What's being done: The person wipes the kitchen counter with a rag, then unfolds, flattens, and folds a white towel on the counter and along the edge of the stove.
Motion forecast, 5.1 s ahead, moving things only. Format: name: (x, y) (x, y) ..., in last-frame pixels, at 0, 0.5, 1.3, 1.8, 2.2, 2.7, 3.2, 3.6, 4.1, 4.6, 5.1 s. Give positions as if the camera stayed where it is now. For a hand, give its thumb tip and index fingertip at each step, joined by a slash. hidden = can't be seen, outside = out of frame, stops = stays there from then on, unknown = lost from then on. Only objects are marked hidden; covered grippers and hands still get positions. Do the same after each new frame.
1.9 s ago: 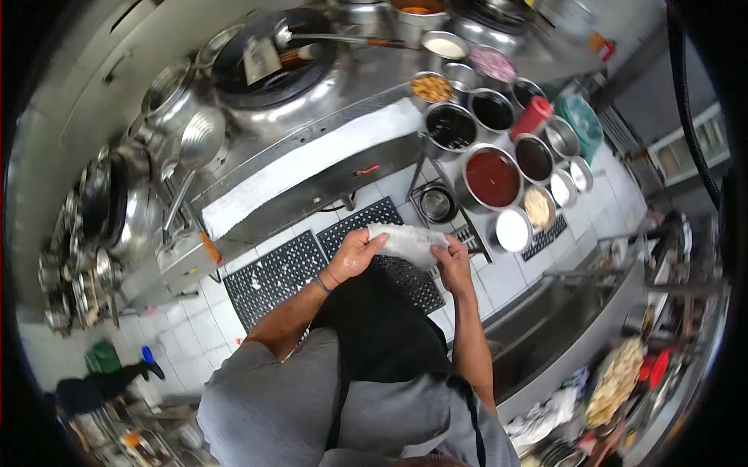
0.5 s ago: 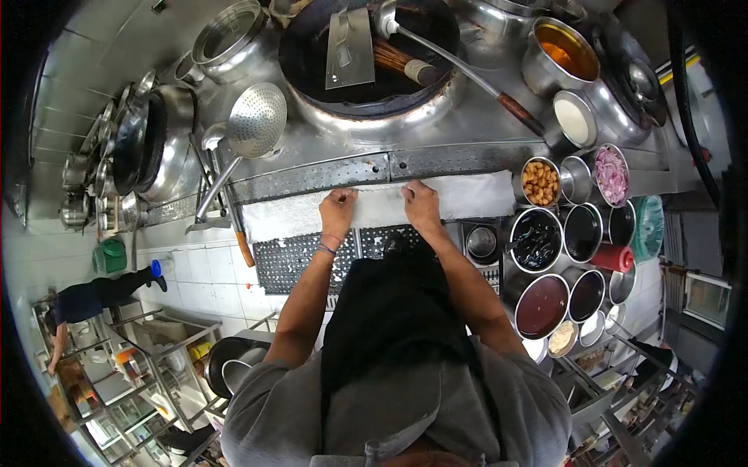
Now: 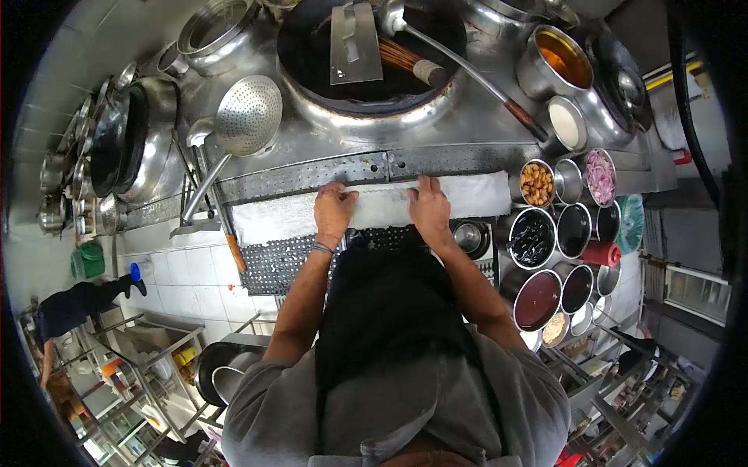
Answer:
folded off-white towel: (381, 207) (322, 206) (322, 206) hidden hidden hidden hidden hidden hidden hidden hidden
flat steel trowel: (354, 46) (354, 46) (316, 55) (362, 212) (377, 208) (374, 204) (403, 194) stops
greyish-white towel: hidden hidden hidden hidden hidden hidden hidden (462, 464) (462, 464) (461, 466) outside
left hand: (353, 193)/(342, 190) (292, 216)/(291, 215) (248, 235)/(250, 237) (273, 231)/(275, 233) (322, 235)/(329, 241) (331, 220)/(343, 228) (346, 240)/(352, 243) (393, 243)/(396, 247) (447, 277)/(447, 273) (465, 404)/(465, 398) (461, 452)/(449, 450)
right hand: (415, 189)/(420, 184) (348, 162)/(346, 152) (318, 32)/(311, 17) (386, 211)/(394, 204) (383, 214)/(387, 214) (373, 215)/(382, 208) (347, 200)/(353, 161) (394, 207)/(409, 185) (456, 426)/(459, 425) (461, 465)/outside outside

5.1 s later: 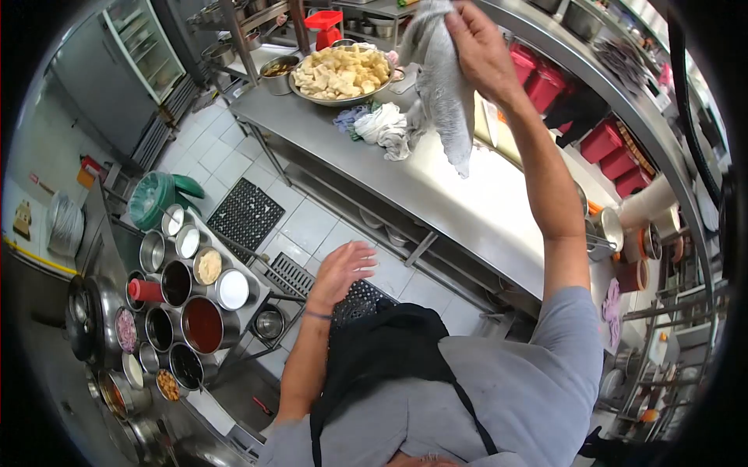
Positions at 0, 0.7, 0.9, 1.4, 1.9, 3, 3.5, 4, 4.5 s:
greyish-white towel: (444, 82) (418, 320) (420, 318) (436, 288) (471, 285) (492, 215) (488, 207) (488, 207) (487, 213)
left hand: (349, 243)/(366, 246) (415, 272)/(443, 266) (427, 295)/(450, 284) (413, 279)/(425, 270) (420, 242)/(420, 241) (488, 207)/(486, 188) (495, 176)/(492, 160) (435, 220)/(420, 225) (436, 240)/(425, 244)
right hand: (447, 20)/(435, 16) (435, 337)/(447, 313) (418, 321)/(440, 292) (456, 296)/(463, 283) (521, 294)/(533, 285) (498, 208)/(514, 202) (508, 178)/(518, 171) (513, 227)/(514, 232) (525, 255)/(531, 256)

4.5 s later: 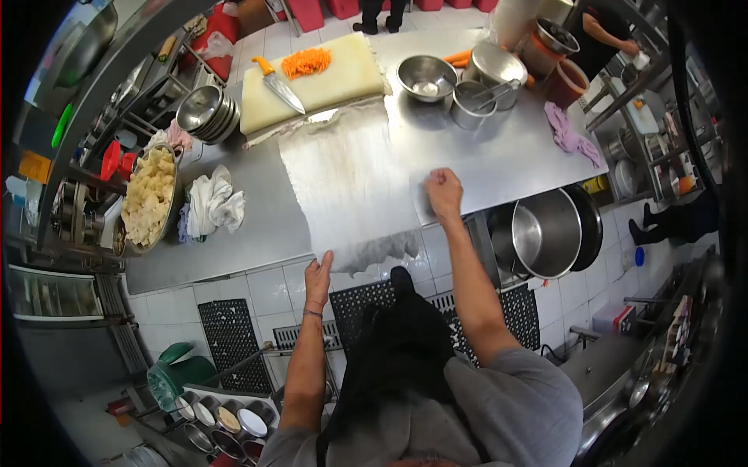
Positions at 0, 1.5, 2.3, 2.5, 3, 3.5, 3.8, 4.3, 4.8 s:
greyish-white towel: (348, 187) (348, 215) (349, 184) (349, 184) (350, 180) (353, 188) (349, 184) (323, 151) (323, 148)
left hand: (331, 254)/(330, 260) (324, 322)/(325, 308) (298, 216)/(295, 217) (295, 207)/(292, 210) (328, 270)/(324, 271) (340, 279)/(335, 282) (336, 281)/(327, 268) (274, 180)/(275, 177) (267, 175)/(268, 167)
right hand: (423, 186)/(431, 179) (435, 278)/(435, 263) (411, 179)/(416, 180) (409, 174)/(414, 173) (438, 246)/(439, 237) (425, 255)/(429, 245) (431, 252)/(428, 241) (388, 127)/(392, 123) (307, 204)/(303, 193)

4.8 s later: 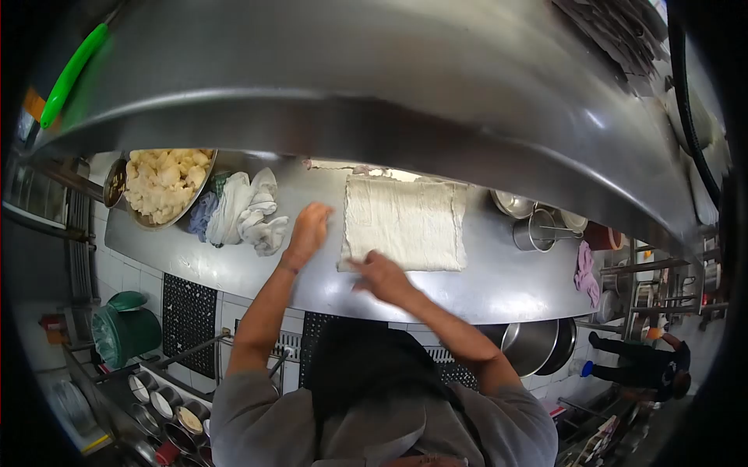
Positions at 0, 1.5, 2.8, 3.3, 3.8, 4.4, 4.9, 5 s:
greyish-white towel: (403, 224) (468, 267) (427, 243) (426, 239) (416, 227) (373, 314) outside outside
left hand: (327, 218)/(330, 207) (405, 316)/(414, 308) (402, 254)/(400, 253) (416, 257)/(424, 237) (329, 346)/(324, 332) (319, 433)/(309, 421) outside outside
right hand: (365, 274)/(364, 260) (542, 291)/(543, 284) (469, 252)/(469, 244) (446, 243)/(451, 223) (453, 230)/(459, 234) (388, 342)/(385, 325) outside outside

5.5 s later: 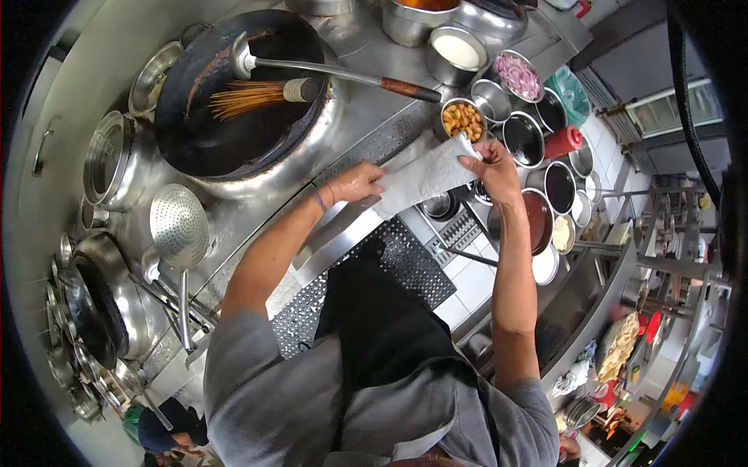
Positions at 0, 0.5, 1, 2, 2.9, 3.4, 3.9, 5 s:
greyish-white towel: (425, 175) (405, 172) (426, 160) hidden hidden hidden hidden hidden
bright white towel: (578, 371) (578, 371) (578, 371) (578, 371) (577, 377) (545, 396) (431, 426) (350, 376)
left hand: (381, 190)/(379, 185) (370, 188)/(365, 185) (432, 188)/(441, 166) (455, 305)/(453, 281) (569, 377)/(567, 374) (585, 394)/(578, 402) (487, 437)/(485, 438) (387, 349)/(389, 346)
right hand: (460, 161)/(469, 150) (440, 148)/(443, 138) (472, 222)/(475, 221) (506, 381)/(505, 379) (587, 381)/(588, 384) (561, 424)/(562, 424) (473, 462)/(468, 460) (376, 322)/(361, 314)

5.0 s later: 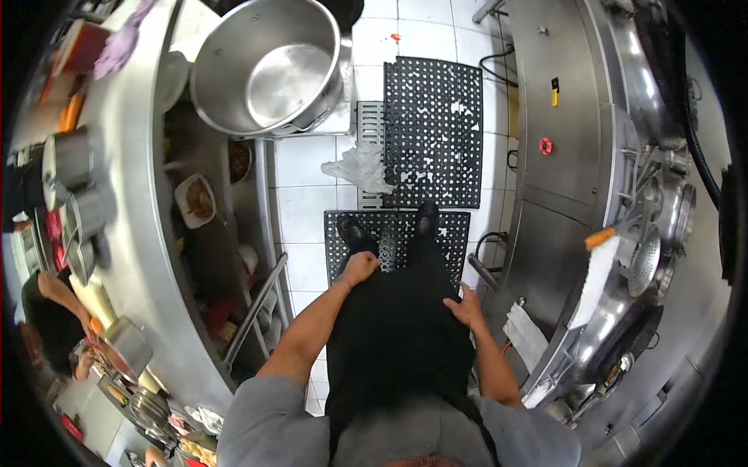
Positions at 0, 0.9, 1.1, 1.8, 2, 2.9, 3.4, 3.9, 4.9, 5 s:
bright white towel: (360, 168) (364, 161) (368, 158) (374, 386) (381, 410) (354, 376) (297, 368) (222, 423) (188, 387) (189, 387)
steel pot of shredded carrots: (123, 348) (123, 348) (123, 348) (123, 348) (123, 348) (123, 348) (123, 348) (123, 348) (107, 323) (100, 327)
left hand: (379, 261)/(375, 259) (377, 182)/(375, 186) (365, 180)/(363, 180) (390, 345)/(366, 301) (365, 343)/(367, 330) (277, 433)/(280, 427) (286, 426)/(273, 419) (239, 446)/(236, 448) (198, 399)/(195, 405) (198, 399)/(196, 406)
right hand: (446, 301)/(458, 285) (450, 291)/(462, 277) (453, 287)/(463, 272) (404, 317)/(396, 307) (418, 396)/(410, 392) (499, 370)/(473, 387) (335, 302)/(331, 298) (174, 392)/(164, 388) (125, 337)/(113, 328) (125, 347)/(110, 336)

